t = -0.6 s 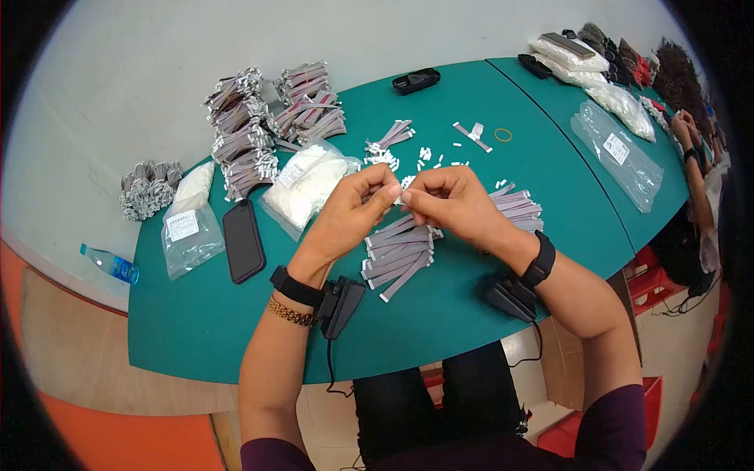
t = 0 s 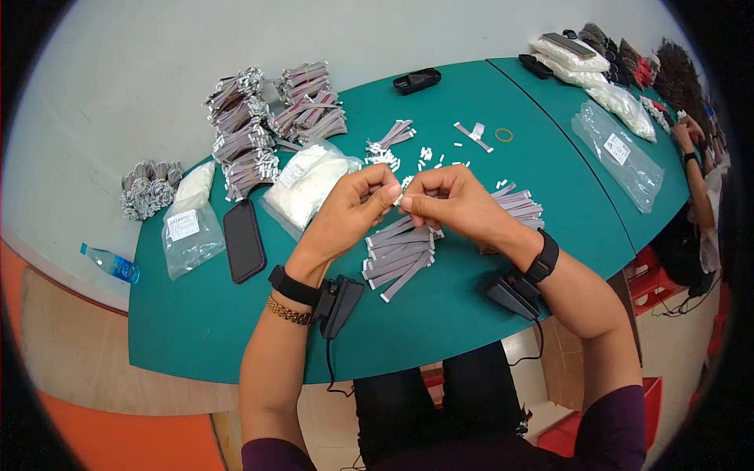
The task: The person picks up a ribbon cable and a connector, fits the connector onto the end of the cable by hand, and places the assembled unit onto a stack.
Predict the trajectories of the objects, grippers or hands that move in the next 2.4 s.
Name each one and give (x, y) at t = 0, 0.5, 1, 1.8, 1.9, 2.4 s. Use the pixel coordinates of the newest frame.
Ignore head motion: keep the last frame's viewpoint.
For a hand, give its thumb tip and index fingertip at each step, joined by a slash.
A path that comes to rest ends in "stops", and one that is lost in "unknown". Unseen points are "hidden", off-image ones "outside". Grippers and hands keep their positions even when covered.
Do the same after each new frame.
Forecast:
right hand: (404, 203)/(409, 214) (404, 207)/(411, 217) (404, 202)/(417, 215) (410, 188)/(417, 201) stops

